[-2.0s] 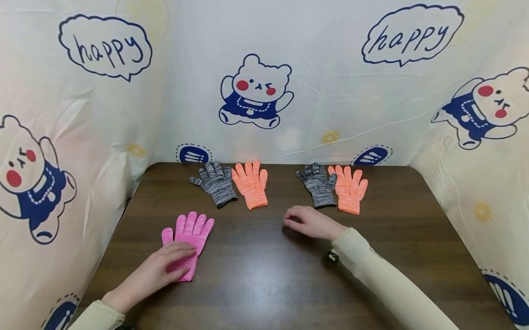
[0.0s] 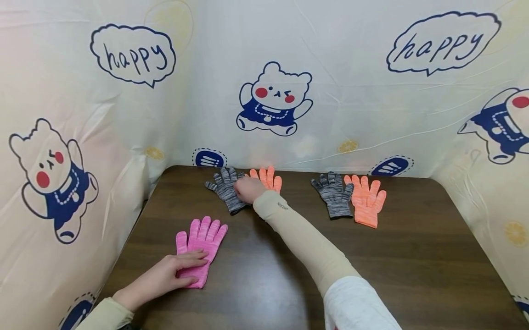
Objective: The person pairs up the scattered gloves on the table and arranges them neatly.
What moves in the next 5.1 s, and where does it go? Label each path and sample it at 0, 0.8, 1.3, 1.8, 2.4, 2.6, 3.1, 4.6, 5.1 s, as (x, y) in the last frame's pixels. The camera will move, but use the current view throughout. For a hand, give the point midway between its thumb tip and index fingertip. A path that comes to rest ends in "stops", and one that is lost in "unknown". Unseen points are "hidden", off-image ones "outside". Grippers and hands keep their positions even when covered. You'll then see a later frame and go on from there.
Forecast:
gray knit glove: (229, 191) (233, 197) (242, 207) (265, 226) (275, 253) stops
left hand: (196, 272) (197, 272) (196, 272) (197, 270) (197, 270) (197, 271) (197, 270) (226, 272) (254, 271)
right hand: (231, 196) (233, 198) (247, 209) (270, 228) (280, 260) (278, 265) (275, 266) (276, 261) (276, 261)

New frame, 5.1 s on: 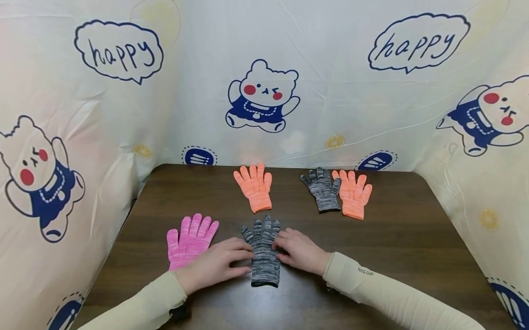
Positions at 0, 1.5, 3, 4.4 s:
left hand: (245, 265) (258, 272) (257, 272) unknown
right hand: (266, 255) (268, 254) (307, 197) (318, 193)

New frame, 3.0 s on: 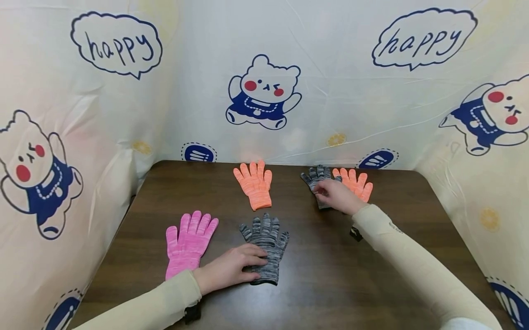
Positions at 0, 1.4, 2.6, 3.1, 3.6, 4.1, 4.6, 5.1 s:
gray knit glove: (321, 186) (321, 188) (318, 211) (318, 222) (316, 240) (314, 249) stops
right hand: (308, 195) (318, 191) (316, 209) (319, 220) (315, 238) (313, 249) (306, 250) (306, 250)

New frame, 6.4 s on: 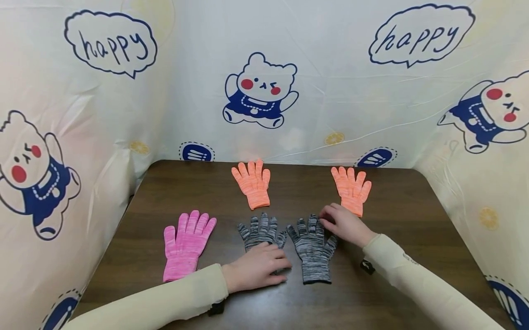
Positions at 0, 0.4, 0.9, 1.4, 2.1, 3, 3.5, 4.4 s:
gray knit glove: (313, 249) (313, 249) (313, 249) (313, 249) (314, 251) (314, 249) (312, 243) (295, 239)
left hand: (282, 275) (296, 278) (299, 280) (299, 283) (298, 283) (298, 281) (294, 273) (276, 271)
right hand: (313, 222) (308, 219) (305, 216) (306, 217) (307, 221) (309, 217) (309, 209) (292, 203)

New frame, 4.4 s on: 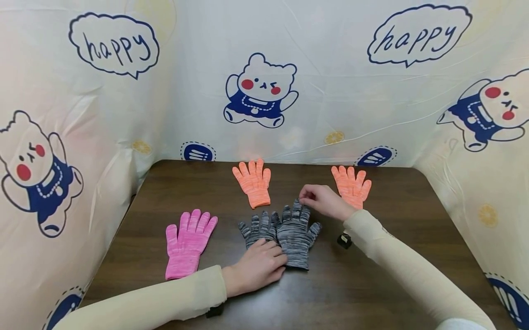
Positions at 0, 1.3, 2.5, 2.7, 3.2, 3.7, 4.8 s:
gray knit glove: (295, 237) (266, 240) stops
left hand: (277, 268) (245, 274) (251, 275) (249, 273) (252, 277) (253, 279) (262, 273)
right hand: (293, 201) (265, 205) (268, 213) (273, 215) (277, 232) (280, 235) (277, 231)

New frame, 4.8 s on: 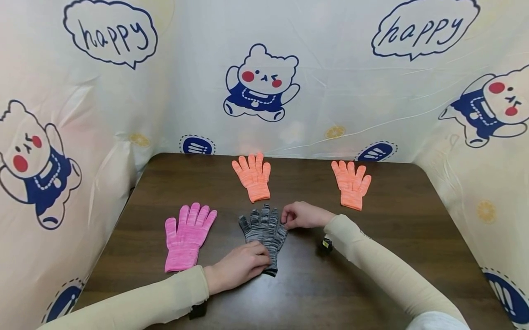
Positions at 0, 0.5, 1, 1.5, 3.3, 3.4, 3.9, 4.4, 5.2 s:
right hand: (277, 226) (277, 226) (269, 213) (268, 214) (265, 215) (267, 215) (272, 211) (260, 206) (258, 204)

